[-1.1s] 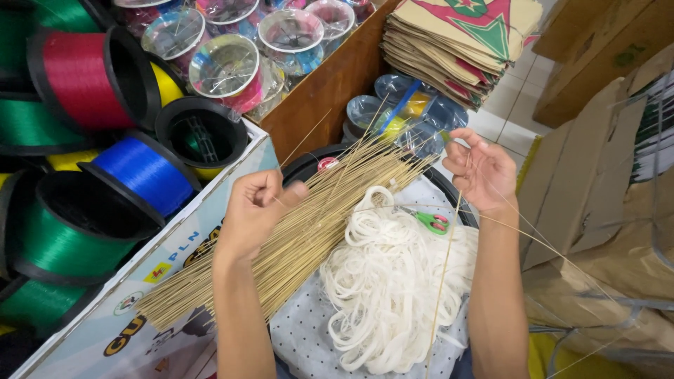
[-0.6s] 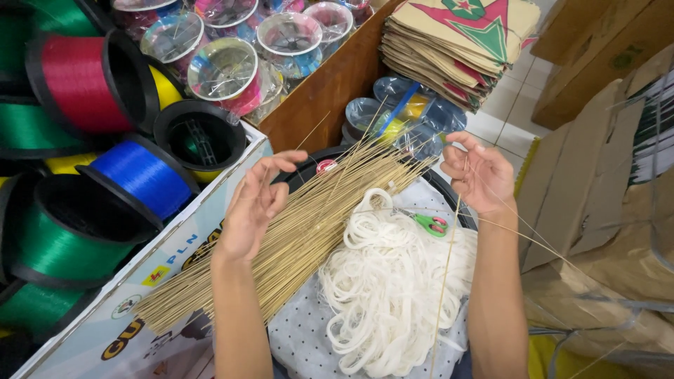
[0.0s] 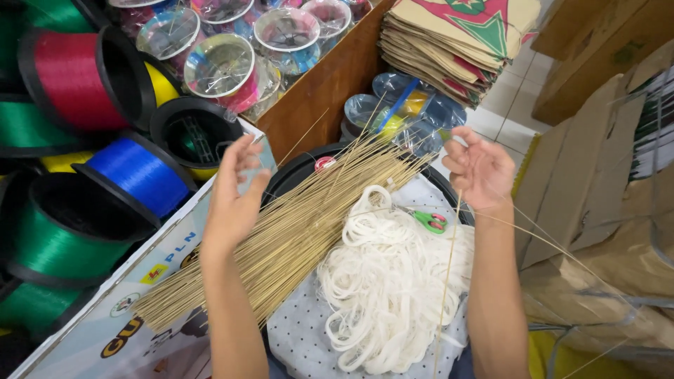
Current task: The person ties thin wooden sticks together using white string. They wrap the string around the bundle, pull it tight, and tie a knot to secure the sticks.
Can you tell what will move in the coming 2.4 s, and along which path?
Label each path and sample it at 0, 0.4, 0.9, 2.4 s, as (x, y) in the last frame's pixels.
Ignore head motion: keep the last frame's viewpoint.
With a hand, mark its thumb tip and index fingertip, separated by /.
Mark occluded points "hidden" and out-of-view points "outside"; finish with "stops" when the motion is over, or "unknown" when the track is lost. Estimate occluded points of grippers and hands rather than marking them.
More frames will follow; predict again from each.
thin bamboo kite frame with string: (458, 208) (472, 206) (472, 208) (464, 211)
left hand: (266, 176)/(254, 142) (228, 238)/(211, 196) (205, 217)/(188, 229) (348, 205)/(361, 200)
right hand: (483, 144)/(454, 131) (518, 141)/(492, 122) (519, 141)/(495, 127) (510, 143)/(484, 128)

